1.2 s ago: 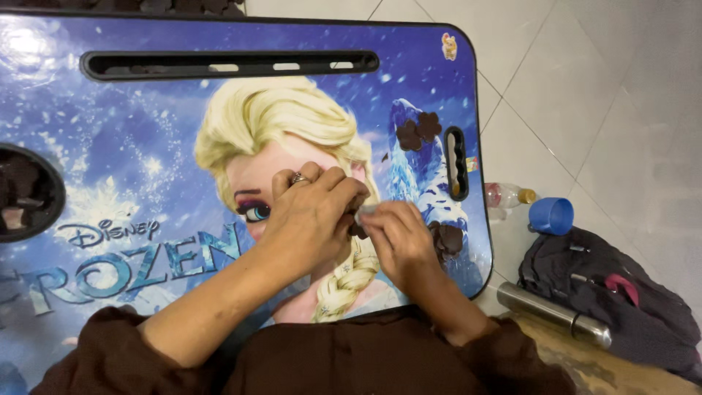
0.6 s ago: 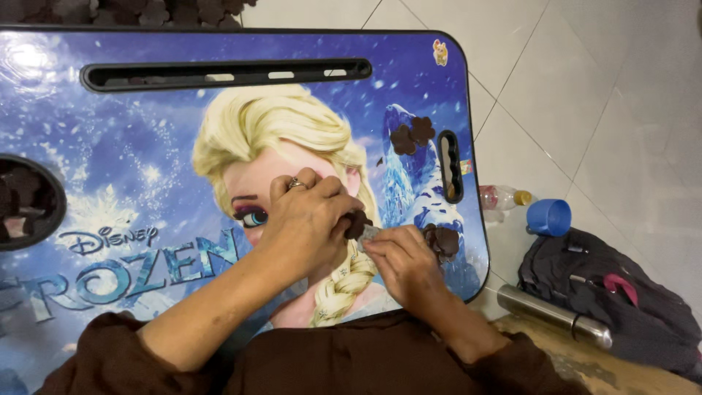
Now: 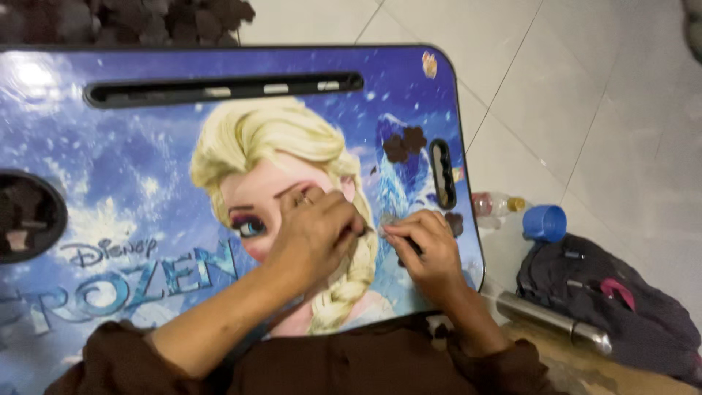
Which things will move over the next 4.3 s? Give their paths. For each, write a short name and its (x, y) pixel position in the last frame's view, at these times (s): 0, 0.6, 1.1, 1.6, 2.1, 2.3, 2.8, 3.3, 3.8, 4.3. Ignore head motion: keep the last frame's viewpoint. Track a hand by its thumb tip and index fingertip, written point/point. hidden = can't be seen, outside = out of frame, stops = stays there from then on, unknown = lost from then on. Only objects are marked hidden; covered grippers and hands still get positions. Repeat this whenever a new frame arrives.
dark brown flower-shaped cutout: (359, 225) (369, 232) (371, 229) (372, 225) (372, 227) (370, 229) (372, 229) (369, 227) stops
small translucent grey rubbing piece: (387, 222) (364, 223) (364, 225) (371, 227) (376, 232) (372, 208) (384, 192) (388, 183) (387, 189) (369, 240)
left hand: (356, 234)/(356, 229) (354, 257)/(345, 251) (356, 264)/(354, 240) (356, 271)/(350, 240) (355, 270)/(354, 238) (358, 269)/(354, 240) (355, 269)/(355, 240) (371, 242)/(368, 232) (356, 232)/(358, 228) (348, 232)/(358, 226)
right hand: (391, 234)/(391, 227) (373, 228)/(372, 218) (373, 235)/(373, 227) (371, 239)/(370, 230) (373, 242)/(375, 236) (371, 221)/(372, 216) (384, 202)/(386, 198) (386, 193)/(390, 188) (387, 198)/(389, 193) (369, 250)/(370, 244)

